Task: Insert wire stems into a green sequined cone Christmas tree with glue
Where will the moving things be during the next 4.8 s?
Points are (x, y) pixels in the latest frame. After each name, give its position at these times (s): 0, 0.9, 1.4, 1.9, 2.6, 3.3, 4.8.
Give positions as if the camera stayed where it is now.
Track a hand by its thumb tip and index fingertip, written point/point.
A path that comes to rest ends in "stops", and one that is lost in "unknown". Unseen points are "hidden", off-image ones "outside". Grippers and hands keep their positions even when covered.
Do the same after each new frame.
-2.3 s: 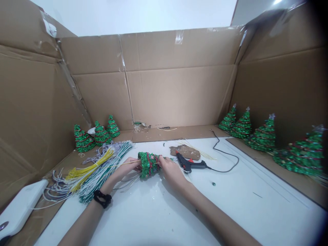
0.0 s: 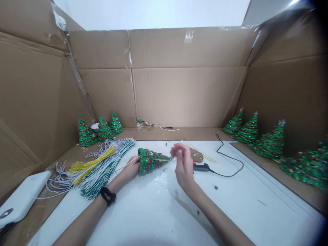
black hot glue gun: (198, 167) (198, 167) (198, 167) (198, 167) (198, 167) (192, 156) (172, 162)
cream wire stem: (139, 160) (132, 160) (131, 160) (131, 159) hidden hidden hidden
left hand: (144, 161)/(150, 163) (144, 161)/(150, 160) (144, 161)/(150, 160) (144, 161)/(149, 157) (144, 161)/(150, 161) (149, 164)/(155, 161) (152, 161)/(153, 159)
right hand: (176, 151)/(170, 147) (155, 160)/(156, 163) (155, 161)/(157, 164) (156, 162)/(156, 164) (182, 170)/(174, 158) (192, 160)/(190, 159) (171, 165)/(176, 171)

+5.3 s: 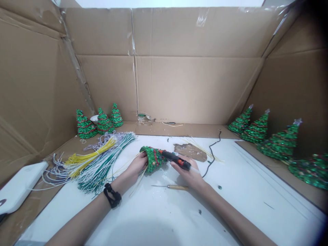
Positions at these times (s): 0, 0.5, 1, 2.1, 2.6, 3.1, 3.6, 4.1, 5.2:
green sequined cone Christmas tree: (154, 159) (154, 159) (154, 159) (156, 160) (154, 160) (151, 160) (151, 162) (151, 162) (151, 166)
black hot glue gun: (176, 160) (176, 160) (176, 160) (188, 154) (188, 162) (193, 163) stops
left hand: (153, 156)/(156, 153) (153, 156)/(157, 153) (154, 157)/(156, 154) (153, 159)/(155, 155) (152, 159)/(155, 154) (154, 158)/(155, 154) (154, 161)/(156, 157) (153, 160)/(155, 157) (153, 166)/(157, 165)
right hand: (171, 161)/(177, 168) (170, 161)/(179, 169) (170, 162)/(181, 169) (187, 158)/(188, 156) (200, 167)/(191, 162) (161, 149)/(158, 152) (157, 152)/(156, 156) (156, 152)/(154, 155) (159, 161)/(160, 163)

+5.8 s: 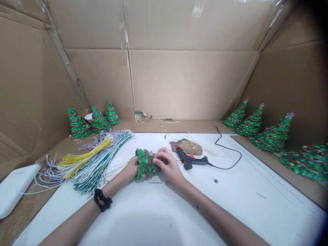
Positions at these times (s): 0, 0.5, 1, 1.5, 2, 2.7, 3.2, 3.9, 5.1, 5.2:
right hand: (154, 159)/(154, 161) (154, 157)/(154, 157) (153, 158)/(155, 161) (153, 158)/(155, 161) (152, 157)/(155, 160) (153, 156)/(154, 159) (152, 158)/(151, 154) (152, 158)/(151, 156) stops

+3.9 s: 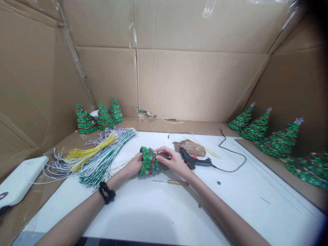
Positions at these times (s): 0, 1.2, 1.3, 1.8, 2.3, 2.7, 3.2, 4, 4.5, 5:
wooden-handled awl: (173, 182) (173, 182) (173, 182) (173, 182) (168, 183) (186, 157) (186, 139) (186, 174) (181, 179) (181, 184)
left hand: (157, 161)/(159, 160) (156, 160)/(159, 161) (156, 160)/(159, 162) (155, 163)/(158, 167) (154, 164)/(157, 168) (155, 164)/(160, 165) (161, 161)/(162, 164) (155, 162)/(158, 158) (158, 162)/(160, 162) (161, 162)/(161, 165)
right hand: (157, 156)/(155, 154) (156, 156)/(155, 155) (156, 156)/(155, 155) (173, 159)/(168, 166) (171, 183)/(169, 187) (184, 161)/(182, 158) (176, 151)/(177, 142) (170, 162)/(173, 178) (166, 163)/(165, 178) (166, 167)/(164, 182)

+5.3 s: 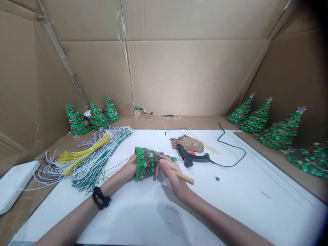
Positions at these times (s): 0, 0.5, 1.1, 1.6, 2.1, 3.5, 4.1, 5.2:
wooden-handled awl: (178, 174) (178, 171) (177, 175) (174, 179) (174, 179) (171, 185) (168, 188) (173, 180)
left hand: (155, 160)/(156, 161) (144, 164)/(152, 161) (148, 162)/(154, 160) (148, 157)/(153, 156) (151, 156)/(155, 156) (151, 161)/(154, 158) (153, 162)/(155, 157) (150, 156)/(150, 158)
right hand: (162, 160)/(160, 179) (162, 157)/(165, 176) (163, 160)/(164, 178) (161, 162)/(163, 178) (160, 162)/(162, 177) (158, 166)/(158, 180) (157, 168)/(154, 180) (162, 164)/(164, 178)

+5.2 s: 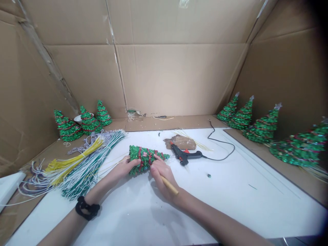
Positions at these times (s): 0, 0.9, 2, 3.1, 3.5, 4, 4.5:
wooden-handled awl: (165, 181) (162, 184) (166, 166) (170, 173) (165, 183) (162, 181) (164, 177)
left hand: (142, 159)/(143, 160) (144, 159)/(145, 157) (143, 160)/(144, 157) (141, 154)/(140, 161) (138, 152)/(137, 161) (133, 156)/(127, 165) (127, 155)/(125, 161)
right hand: (153, 166)/(157, 180) (150, 167)/(150, 179) (154, 160)/(160, 163) (162, 159)/(160, 161) (155, 169)/(156, 179) (153, 167)/(154, 175) (156, 164)/(155, 171)

